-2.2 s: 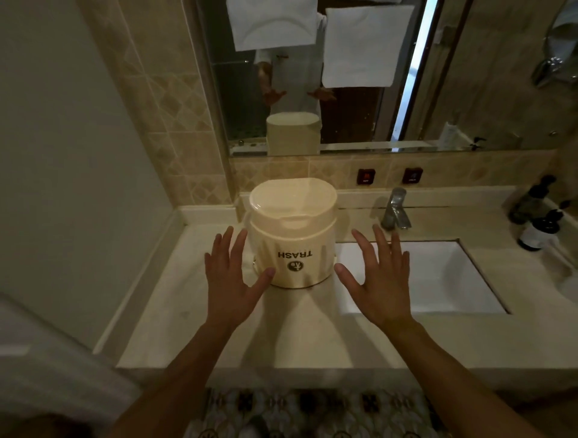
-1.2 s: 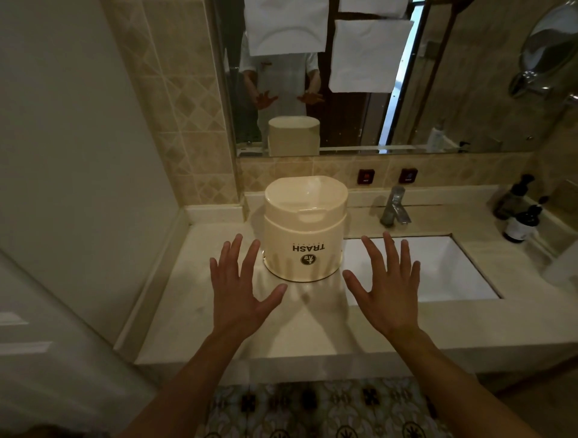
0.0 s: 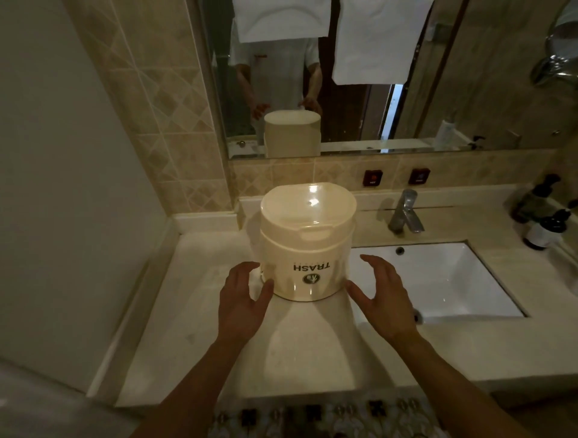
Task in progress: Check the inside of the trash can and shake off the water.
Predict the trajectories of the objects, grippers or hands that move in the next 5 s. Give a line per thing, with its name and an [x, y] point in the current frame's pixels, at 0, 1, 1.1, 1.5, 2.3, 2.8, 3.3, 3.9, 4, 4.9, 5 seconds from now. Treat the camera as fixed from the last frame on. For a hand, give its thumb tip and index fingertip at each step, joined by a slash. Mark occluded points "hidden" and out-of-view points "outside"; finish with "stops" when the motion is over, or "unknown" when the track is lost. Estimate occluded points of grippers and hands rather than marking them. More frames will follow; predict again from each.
beige plastic inner trash bucket: [308, 241] [309, 236] [308, 236] [308, 237] [308, 224] [309, 217] [307, 230] [312, 258] [320, 278] [298, 363] [262, 385]
left hand: [269, 279]/[258, 265] [303, 240]/[268, 201] [301, 246]/[265, 202] [299, 245]/[264, 201] [299, 218]/[265, 178] [275, 185]/[253, 176] [262, 200]/[260, 212] [268, 242]/[252, 222] [274, 254]/[250, 233] outside/[177, 410] outside
right hand: [348, 281]/[364, 256] [328, 250]/[352, 193] [327, 248]/[353, 193] [322, 248]/[342, 201] [322, 227]/[343, 186] [369, 181]/[359, 189] [347, 216]/[331, 226] [353, 289]/[389, 221] [370, 286]/[394, 228] [385, 316]/[370, 307] [350, 327]/[340, 315]

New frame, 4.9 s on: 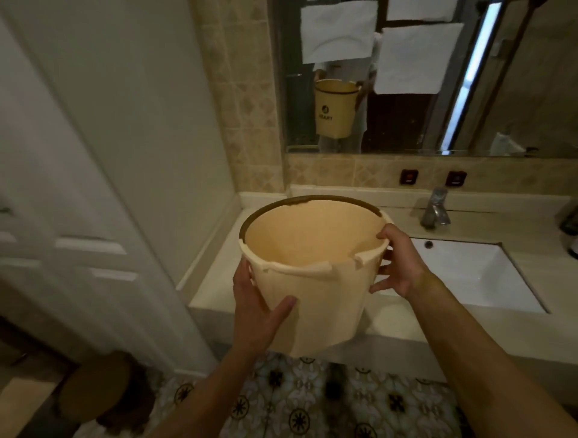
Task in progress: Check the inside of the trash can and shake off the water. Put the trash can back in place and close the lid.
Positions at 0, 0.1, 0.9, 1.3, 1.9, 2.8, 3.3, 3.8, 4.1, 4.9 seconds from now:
beige plastic inner trash bucket: [313, 271] [284, 278] outside outside outside outside outside outside outside [51, 413]
brown hinged trash can lid: [95, 387] [95, 387] [95, 387] [95, 387] [95, 387] [95, 387] [95, 387] [95, 387] [96, 384] [92, 343]
left hand: [284, 296]/[241, 253] [228, 298]/[206, 264] outside outside outside outside outside outside outside [9, 429]/[23, 407]
right hand: [371, 235]/[367, 238] [347, 238]/[344, 238] outside outside outside [1, 353]/[23, 328] [45, 386]/[54, 386] [78, 417]/[84, 420] [82, 407]/[89, 411] [96, 343]/[96, 344]

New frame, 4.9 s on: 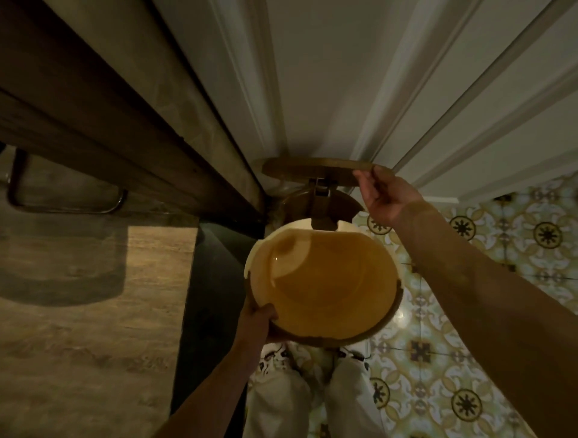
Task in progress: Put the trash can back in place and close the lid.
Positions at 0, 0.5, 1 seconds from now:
beige plastic inner trash bucket: [322, 284] [319, 235] [327, 238]
left hand: [274, 313]/[262, 280] [287, 263]/[282, 255] [295, 252]/[293, 255]

